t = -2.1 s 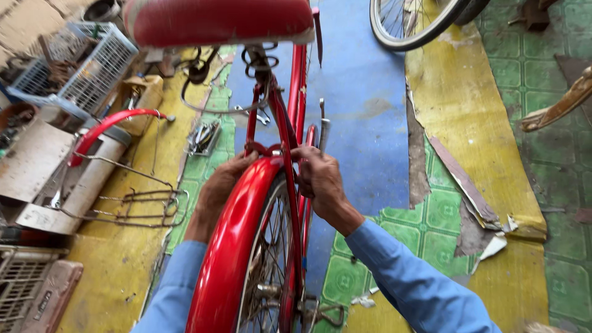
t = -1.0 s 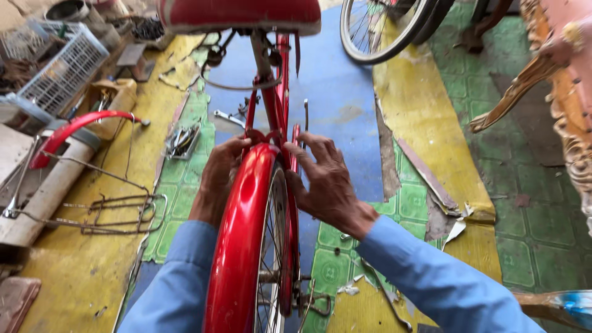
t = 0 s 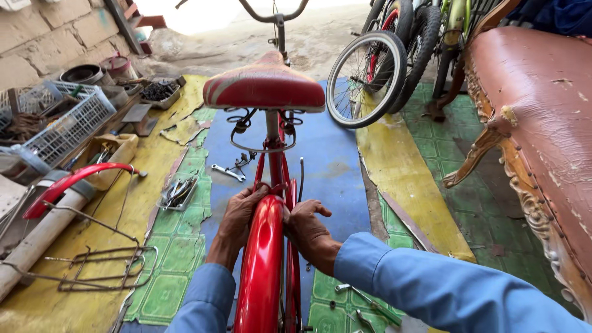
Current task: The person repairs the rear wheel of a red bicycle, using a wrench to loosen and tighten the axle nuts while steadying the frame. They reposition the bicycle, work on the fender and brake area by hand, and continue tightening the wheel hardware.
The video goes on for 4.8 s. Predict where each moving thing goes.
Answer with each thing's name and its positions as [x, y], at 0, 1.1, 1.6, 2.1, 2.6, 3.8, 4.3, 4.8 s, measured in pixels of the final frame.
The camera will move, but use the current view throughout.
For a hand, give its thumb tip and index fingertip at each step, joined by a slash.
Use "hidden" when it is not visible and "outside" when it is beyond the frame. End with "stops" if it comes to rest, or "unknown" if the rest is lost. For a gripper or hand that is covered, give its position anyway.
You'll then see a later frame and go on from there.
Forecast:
right hand: [296, 217]/[292, 196] [301, 217]/[305, 201] [300, 219]/[305, 199] [299, 219]/[304, 200] [298, 218]/[302, 200] [301, 218]/[301, 202] [301, 217]/[294, 197] [302, 213]/[290, 192]

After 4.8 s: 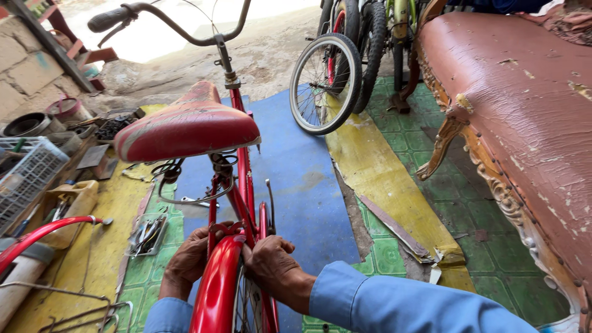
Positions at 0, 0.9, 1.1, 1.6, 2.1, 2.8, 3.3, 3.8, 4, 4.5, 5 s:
left hand: [218, 230]/[234, 223] [223, 230]/[231, 223] [221, 237]/[226, 230] [217, 237]/[225, 234] [217, 239]/[225, 235] [171, 306]/[178, 301] [181, 315]/[185, 307] [125, 325]/[128, 314] outside outside unknown
right hand: [263, 253]/[247, 232] [257, 259]/[242, 240] [262, 263]/[243, 245] [263, 264]/[241, 248] [255, 259]/[261, 255] [273, 273]/[266, 260] [296, 273]/[294, 266] [260, 300]/[252, 282] [198, 305]/[188, 283] outside unknown

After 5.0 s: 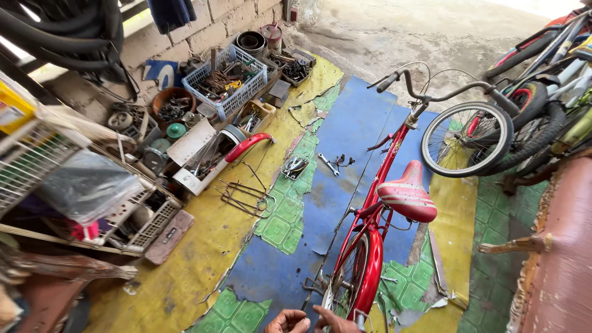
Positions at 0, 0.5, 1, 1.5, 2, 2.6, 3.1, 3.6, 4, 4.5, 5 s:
left hand: [308, 319]/[302, 313] [259, 308]/[254, 301] [279, 224]/[275, 222] [308, 177]/[305, 177] [295, 130]/[295, 133] [308, 156]/[307, 158] [323, 177]/[322, 177] [336, 211]/[336, 212] [328, 224]/[328, 223] [332, 228]/[332, 226] [349, 233]/[355, 238]
right hand: [317, 326]/[313, 301] [282, 317]/[284, 297] [287, 258]/[291, 245] [315, 199]/[322, 200] [309, 204]/[315, 209] [310, 234]/[317, 235] [321, 229]/[328, 228] [324, 227]/[327, 230] [338, 226]/[342, 228] [350, 242]/[353, 239] [350, 239]/[353, 235]

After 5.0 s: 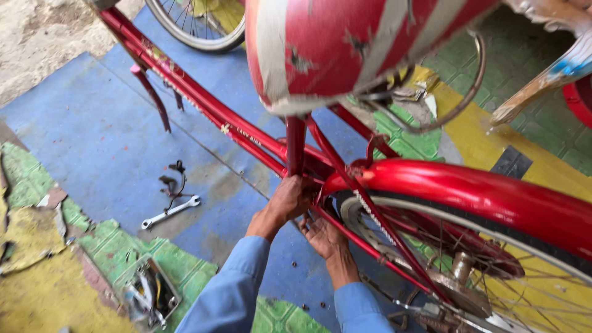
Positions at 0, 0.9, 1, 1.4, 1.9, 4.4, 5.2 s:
green-handled screwdriver: [403, 164] [403, 164] [403, 164] [403, 164] [403, 164] [403, 164] [431, 165]
left hand: [308, 196]/[319, 188] [297, 198]/[300, 185] [286, 208]/[287, 192] [305, 223]/[294, 212] [322, 203]/[325, 196] unknown
right hand: [323, 198]/[314, 190] [317, 212]/[322, 201] [317, 216]/[330, 202] [314, 215]/[331, 199] [303, 258]/[313, 235] [428, 179]/[419, 148] [415, 168]/[414, 164]

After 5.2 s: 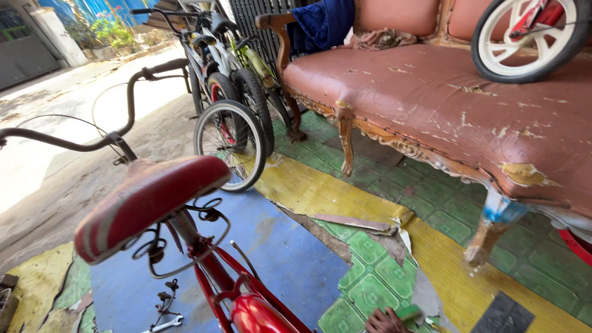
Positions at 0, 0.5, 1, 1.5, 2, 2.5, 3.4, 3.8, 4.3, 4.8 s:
green-handled screwdriver: [407, 315] outside outside outside outside outside outside outside outside outside
right hand: [353, 317]/[352, 311] [591, 311]/[581, 307] outside outside outside outside outside outside outside outside

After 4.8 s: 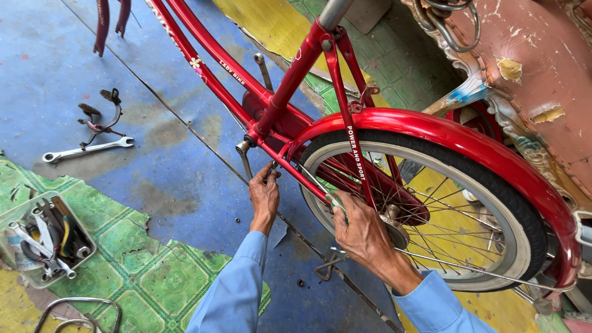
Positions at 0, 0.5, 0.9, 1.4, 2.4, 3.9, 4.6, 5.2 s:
left hand: [273, 169]/[271, 161] [277, 163]/[278, 157] [282, 164]/[283, 158] [283, 168]/[284, 158] [287, 164]/[291, 155] [286, 165]/[290, 164] [282, 163]/[288, 161] [282, 162]/[287, 159]

